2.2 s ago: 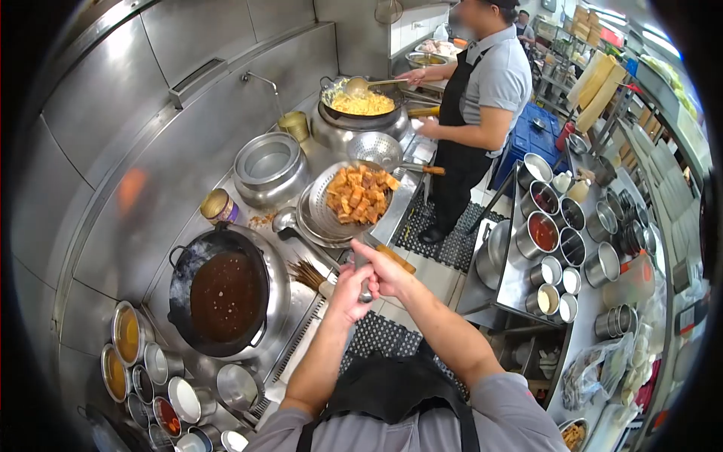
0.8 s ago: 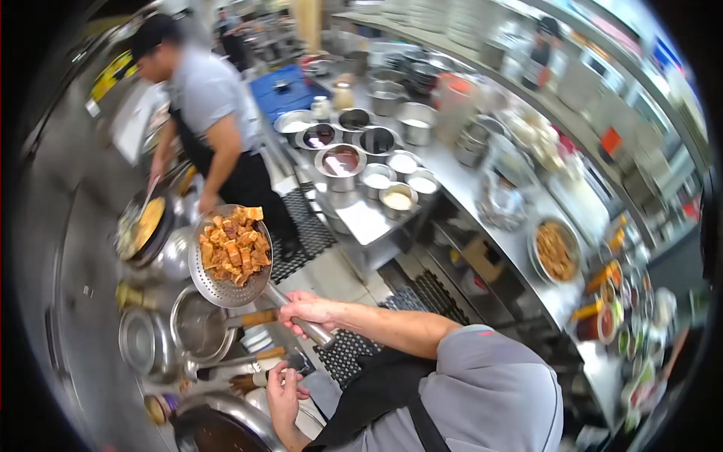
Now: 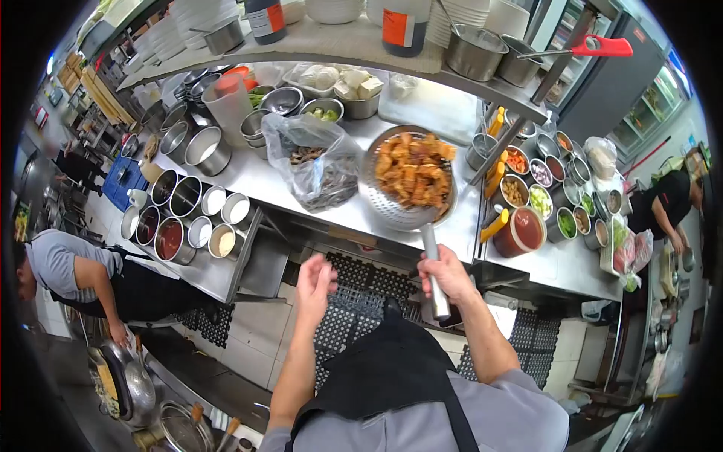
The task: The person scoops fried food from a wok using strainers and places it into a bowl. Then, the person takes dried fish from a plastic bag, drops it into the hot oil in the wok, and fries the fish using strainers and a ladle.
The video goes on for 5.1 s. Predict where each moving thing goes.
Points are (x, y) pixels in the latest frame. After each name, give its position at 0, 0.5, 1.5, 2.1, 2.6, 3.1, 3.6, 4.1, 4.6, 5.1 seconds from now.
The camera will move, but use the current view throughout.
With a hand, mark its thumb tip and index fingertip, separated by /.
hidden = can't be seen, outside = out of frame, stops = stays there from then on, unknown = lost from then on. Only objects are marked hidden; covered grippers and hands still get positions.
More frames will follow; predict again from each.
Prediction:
perforated steel skimmer with metal handle: (407, 181) (452, 147) (466, 154) (448, 144) (451, 138) (409, 127) (165, 319) outside outside outside
batch of golden fried food pieces: (415, 171) (433, 169) (426, 180) (411, 185) stops
left hand: (327, 269)/(321, 257) (379, 185)/(361, 189) (375, 190)/(362, 196) (376, 194)/(364, 193) (386, 204)/(363, 196) (350, 240)/(346, 242) (287, 381)/(289, 363) outside outside outside
right hand: (420, 267)/(424, 258) (470, 225)/(475, 222) (484, 223)/(482, 220) (479, 214)/(484, 207) (484, 215)/(490, 201) (446, 217)/(449, 198) (258, 372)/(249, 358) (252, 450)/(254, 445) (171, 408)/(177, 400) (190, 419)/(199, 422)

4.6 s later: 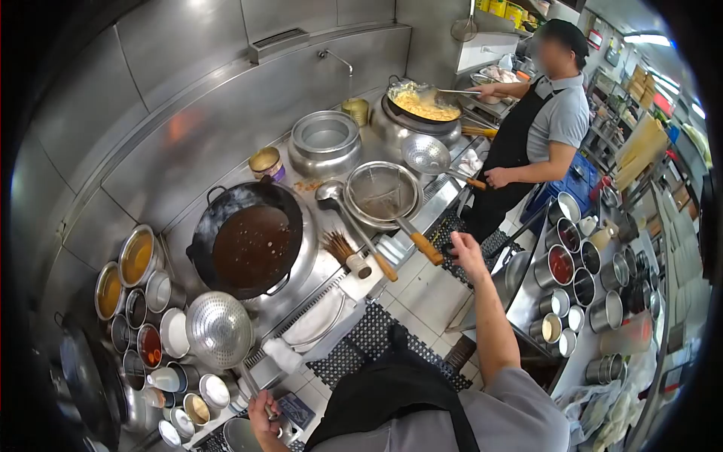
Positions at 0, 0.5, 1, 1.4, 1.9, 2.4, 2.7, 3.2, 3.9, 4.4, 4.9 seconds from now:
perforated steel skimmer with metal handle: (219, 329) (238, 336) (233, 333) (233, 333) (233, 333) (233, 333) (233, 333) (233, 333) hidden hidden hidden
wire mesh strainer with wooden handle: (382, 192) (380, 192) (368, 148) (281, 126) (320, 131) (383, 191) (383, 191) (383, 191) (383, 191) (383, 191) hidden
left hand: (263, 393)/(264, 396) (272, 388)/(279, 396) (244, 387)/(229, 387) (241, 401)/(227, 399) (219, 374)/(209, 369) (354, 255)/(354, 254) (385, 249)/(383, 247) (548, 307)/(545, 304) (602, 375)/(600, 373) (566, 403)/(563, 401) (527, 420)/(523, 417)
right hand: (453, 234)/(452, 239) (418, 232)/(410, 240) (407, 208)/(409, 207) (328, 172)/(325, 147) (352, 199)/(357, 184) (430, 239)/(434, 238) (596, 237)/(605, 238) (587, 307)/(591, 305) (614, 378)/(617, 377) (539, 428)/(536, 427) outside

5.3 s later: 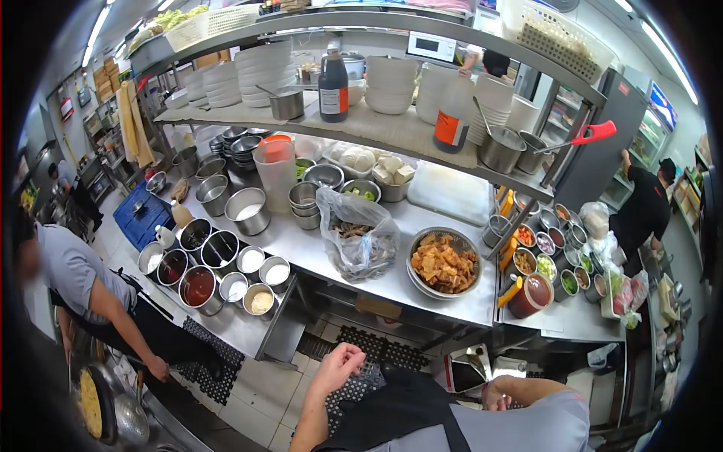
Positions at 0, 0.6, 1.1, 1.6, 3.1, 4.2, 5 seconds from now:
left hand: (361, 355)/(360, 355) (384, 326)/(380, 326) (338, 364)/(330, 361) (342, 373)/(335, 369) (367, 329)/(374, 329) (244, 289)/(267, 263) (257, 294)/(277, 277)
right hand: (493, 418)/(488, 420) (471, 386)/(470, 388) (475, 376)/(472, 378) (472, 384)/(472, 383) (411, 307)/(415, 318) (274, 288)/(278, 294) (314, 298)/(327, 304)

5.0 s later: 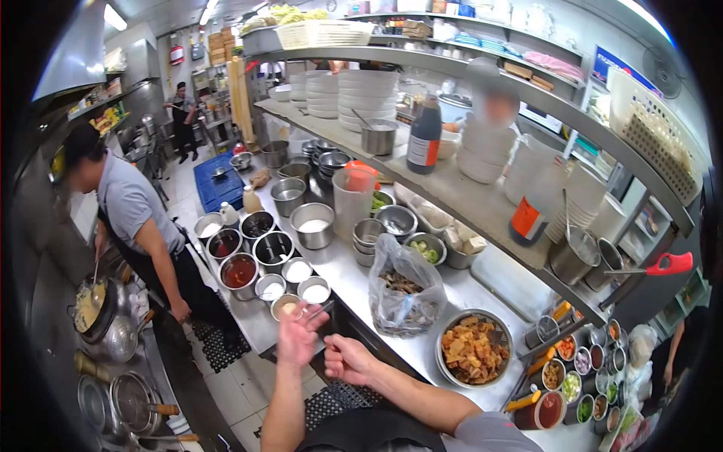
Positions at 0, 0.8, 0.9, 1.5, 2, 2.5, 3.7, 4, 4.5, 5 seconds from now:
clear plastic bag of dried fish: (404, 289) (404, 289) (404, 289) (404, 289) (404, 289) (404, 289) (404, 289) (409, 297) (412, 293) (404, 306)
left hand: (279, 311)/(304, 304) (298, 351)/(320, 354) (303, 348)/(326, 352) (312, 350)/(333, 355) (288, 369)/(308, 371) (276, 410)/(282, 408) (390, 270)/(385, 241) (391, 282)/(393, 270) (422, 272)/(419, 279) (397, 301)/(388, 270)
right hand: (326, 340)/(334, 350) (371, 420)/(372, 415) (363, 419)/(364, 412) (383, 415)/(378, 413) (374, 414)/(364, 409) (365, 393)/(361, 393) (404, 324)/(403, 303) (434, 276)/(435, 276) (422, 296)/(439, 265) (414, 294)/(413, 292)

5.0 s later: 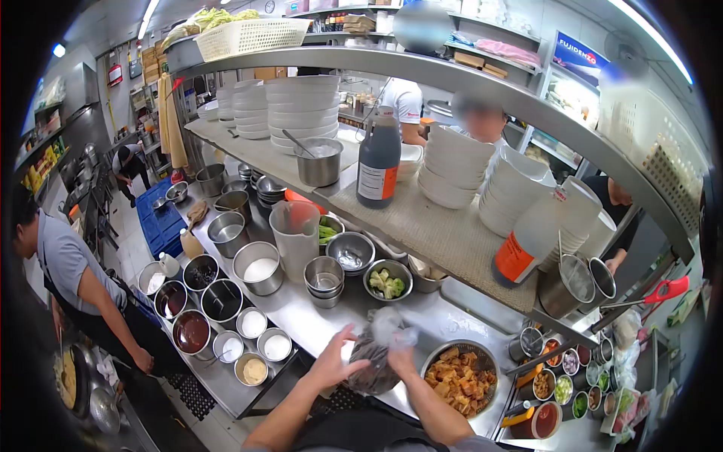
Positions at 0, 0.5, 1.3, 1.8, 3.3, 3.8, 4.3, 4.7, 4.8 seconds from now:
clear plastic bag of dried fish: (376, 354) (359, 353) (368, 347) (336, 365) outside outside hidden hidden hidden
left hand: (369, 364)/(352, 329) (372, 353)/(357, 324) (356, 330)/(356, 324) (310, 379)/(310, 369) outside outside unknown
right hand: (385, 340)/(383, 336) (368, 362)/(362, 344) (576, 361)/(597, 369) (612, 383)/(634, 382) outside (264, 434)/(245, 427) outside outside outside

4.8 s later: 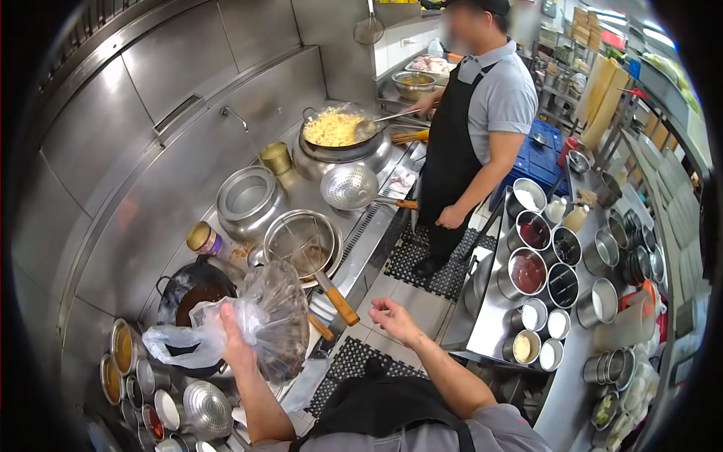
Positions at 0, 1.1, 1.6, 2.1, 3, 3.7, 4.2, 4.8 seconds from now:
clear plastic bag of dried fish: (263, 323) (304, 293) (513, 383) (526, 375) (463, 324) (503, 348) (526, 360) (584, 449)
left hand: (224, 310)/(217, 302) (259, 263)/(257, 248) (508, 382)/(509, 375) (463, 396)/(462, 344) (439, 357)/(445, 322) (394, 323)/(386, 311) (489, 394)/(512, 345) (583, 436)/(590, 429)
right hand: (369, 311)/(372, 304) (346, 325)/(362, 268) (490, 359)/(509, 349) (555, 373)/(545, 373) (495, 332)/(501, 318) (533, 323)/(531, 323) (526, 352)/(534, 341) (595, 432)/(603, 426)

